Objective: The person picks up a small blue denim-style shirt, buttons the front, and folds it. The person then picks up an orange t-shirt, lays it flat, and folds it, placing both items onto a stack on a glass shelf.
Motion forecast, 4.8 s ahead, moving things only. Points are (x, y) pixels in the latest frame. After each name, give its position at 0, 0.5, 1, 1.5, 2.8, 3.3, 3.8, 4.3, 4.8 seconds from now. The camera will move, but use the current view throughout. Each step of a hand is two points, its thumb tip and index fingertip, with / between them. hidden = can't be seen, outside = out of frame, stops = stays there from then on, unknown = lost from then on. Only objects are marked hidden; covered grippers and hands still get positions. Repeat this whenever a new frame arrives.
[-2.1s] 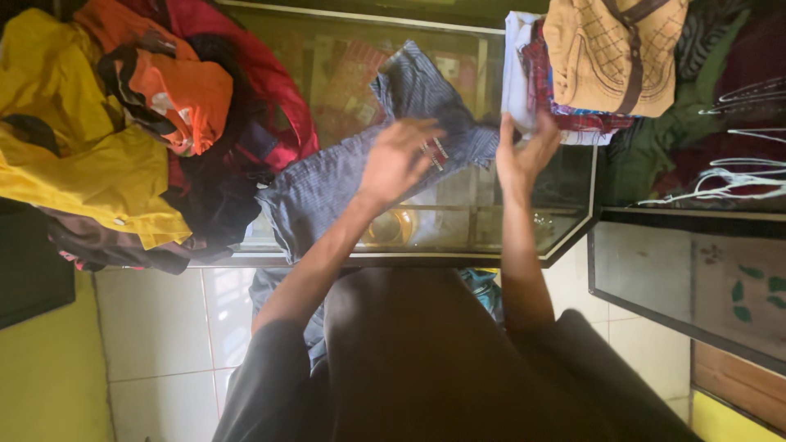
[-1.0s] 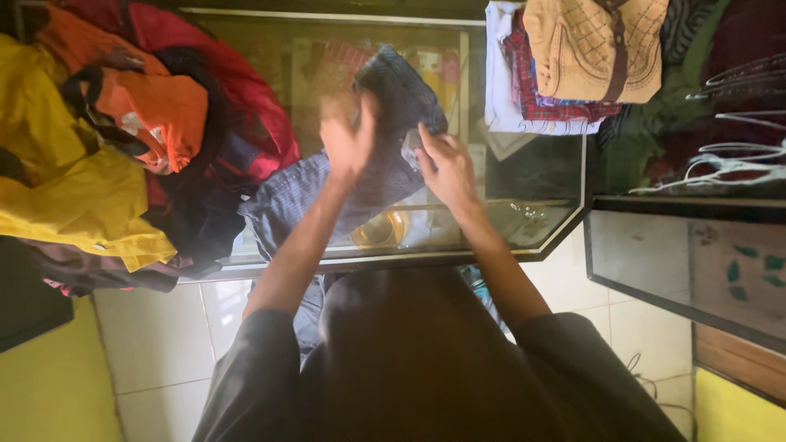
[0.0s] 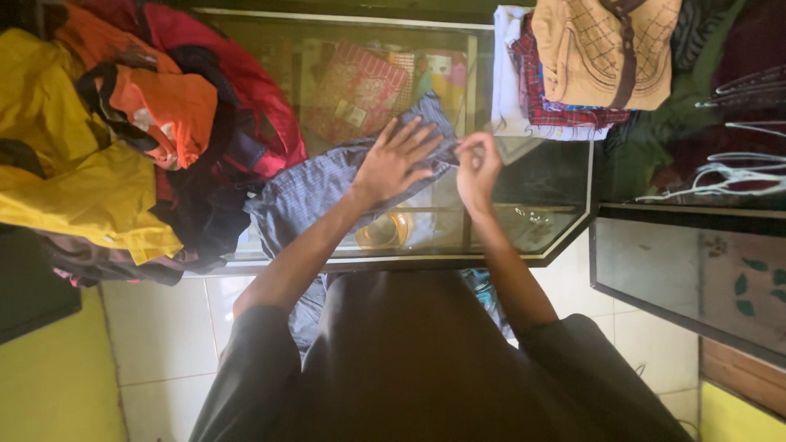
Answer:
small blue denim shirt: (348, 179) (349, 187) (379, 167) (359, 177) (343, 185) (455, 165) outside outside (663, 6)
left hand: (434, 175)/(440, 135) (365, 170)/(366, 151) (339, 195)/(313, 186) (344, 184)/(319, 178) (367, 209)/(300, 186) (424, 177)/(382, 133) (607, 55)/(633, 5) (629, 58)/(641, 10) (421, 54)/(421, 52)
right hand: (457, 149)/(454, 143) (426, 145)/(444, 136) (465, 125)/(471, 109) (352, 210)/(344, 196) (376, 176)/(402, 135) (448, 157)/(476, 119) (645, 21)/outside (641, 24)/outside (612, 17)/outside

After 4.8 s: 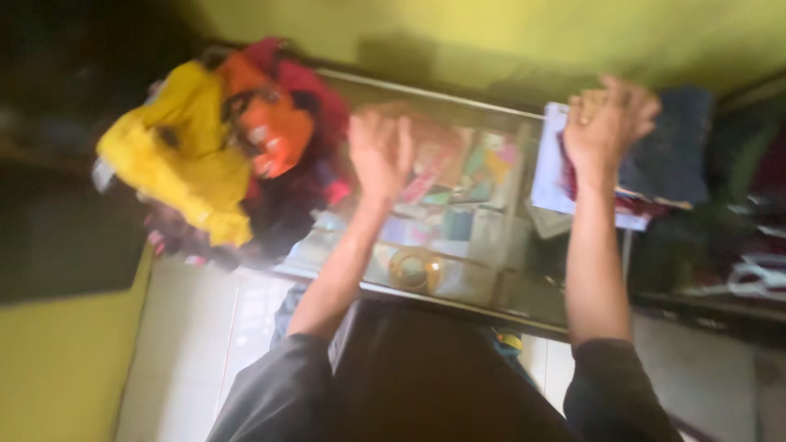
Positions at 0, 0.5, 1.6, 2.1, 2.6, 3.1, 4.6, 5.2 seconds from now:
orange printed t-shirt: (270, 120) (293, 100) (403, 143) (449, 196) (424, 170) (415, 171) (381, 242) (390, 228)
left hand: (406, 127)/(406, 125) (275, 172)/(228, 137) (371, 170)/(377, 136) (390, 190)/(391, 142) (354, 141)/(339, 101) (370, 232)/(358, 218) (392, 245)/(400, 203) (331, 212)/(337, 179)
right hand: (577, 105)/(604, 83) (336, 124)/(320, 108) (466, 118)/(468, 82) (523, 191)/(508, 149) (514, 151)/(528, 114) (474, 213)/(477, 206) (410, 195)/(405, 160) (457, 242)/(456, 229)

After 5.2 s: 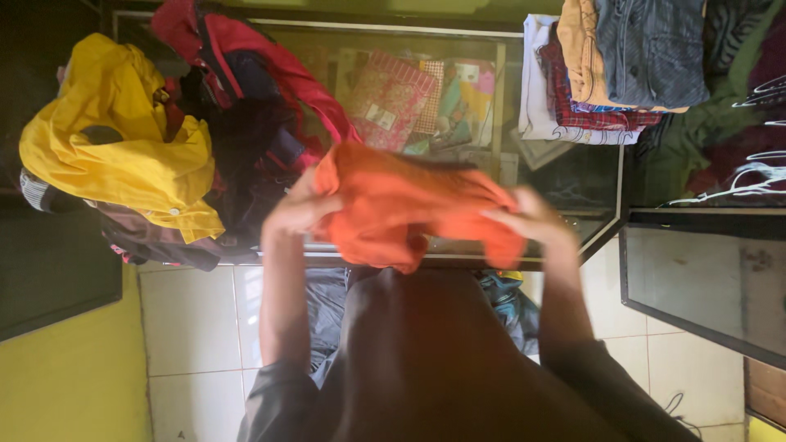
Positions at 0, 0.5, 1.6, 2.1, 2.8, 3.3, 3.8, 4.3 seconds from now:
orange printed t-shirt: (411, 206) (418, 158) (414, 175) (413, 178) (415, 173) (417, 175) (445, 176) (400, 168)
left hand: (349, 194)/(352, 157) (361, 98)/(343, 57) (331, 236)/(329, 236) (430, 168)/(420, 144) (302, 104)/(288, 92) (518, 277)/(526, 225) (510, 277)/(504, 257) (433, 243)/(427, 226)
right hand: (482, 216)/(479, 201) (519, 94)/(535, 70) (521, 188)/(534, 184) (535, 115)/(542, 113) (563, 111)/(566, 113) (567, 114)/(562, 124) (590, 95)/(581, 101) (433, 53)/(433, 53)

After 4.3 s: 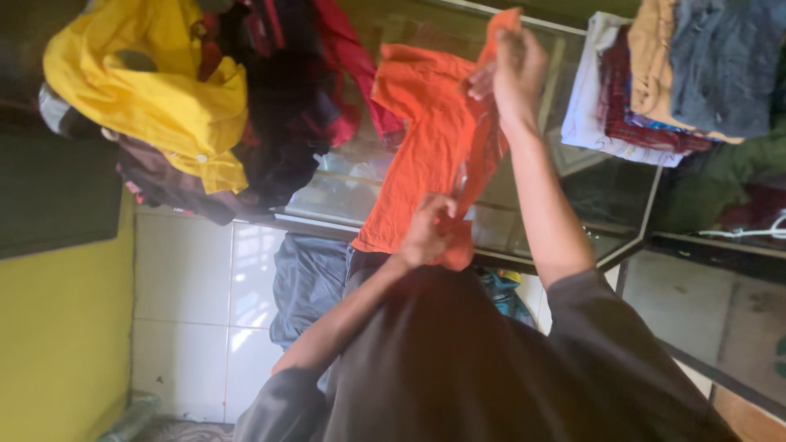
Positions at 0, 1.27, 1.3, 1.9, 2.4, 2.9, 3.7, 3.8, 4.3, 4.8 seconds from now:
orange printed t-shirt: (436, 147) (419, 169) (421, 169) (421, 172) (420, 172) (420, 173) (425, 181) stops
left hand: (453, 230)/(452, 212) (344, 215)/(345, 201) (343, 214)/(344, 201) (341, 201)/(337, 193) (334, 208)/(312, 198) (364, 257)/(365, 251) (306, 265)/(294, 259) (315, 262)/(304, 259) (336, 257)/(333, 254) (481, 203)/(486, 163)
right hand: (505, 32)/(501, 32) (493, 103)/(498, 106) (495, 104)/(501, 107) (505, 125)/(510, 124) (499, 145)/(517, 132) (363, 188)/(354, 174) (370, 173)/(373, 166) (371, 172)/(373, 166) (392, 162)/(393, 155) (483, 100)/(483, 73)

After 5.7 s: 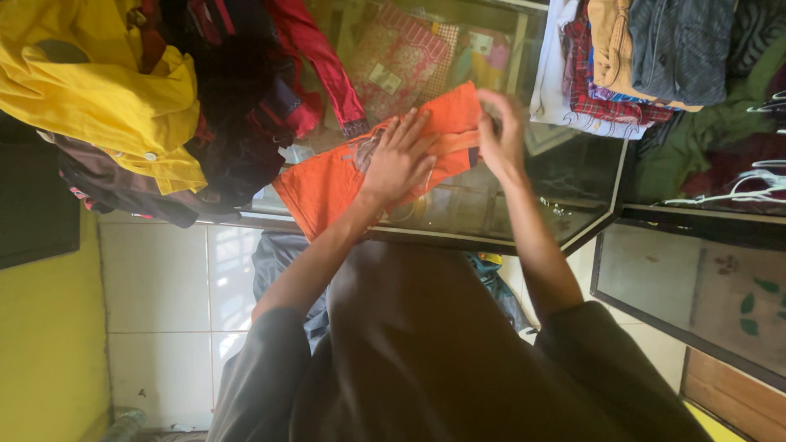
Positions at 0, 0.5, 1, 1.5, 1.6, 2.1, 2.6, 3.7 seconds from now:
orange printed t-shirt: (381, 162) (382, 165) (460, 119) (418, 137) (417, 139) (423, 155) (442, 157) (692, 18)
left hand: (434, 158)/(437, 133) (379, 174)/(375, 135) (373, 175)/(372, 141) (363, 151)/(346, 123) (373, 157)/(347, 129) (384, 152)/(368, 112) (433, 162)/(408, 134) (668, 34)/outside
right hand: (472, 129)/(467, 110) (463, 124)/(475, 121) (535, 76)/(557, 53) (378, 176)/(376, 151) (382, 169)/(383, 145) (437, 146)/(440, 111) (458, 161)/(474, 138) (710, 35)/outside

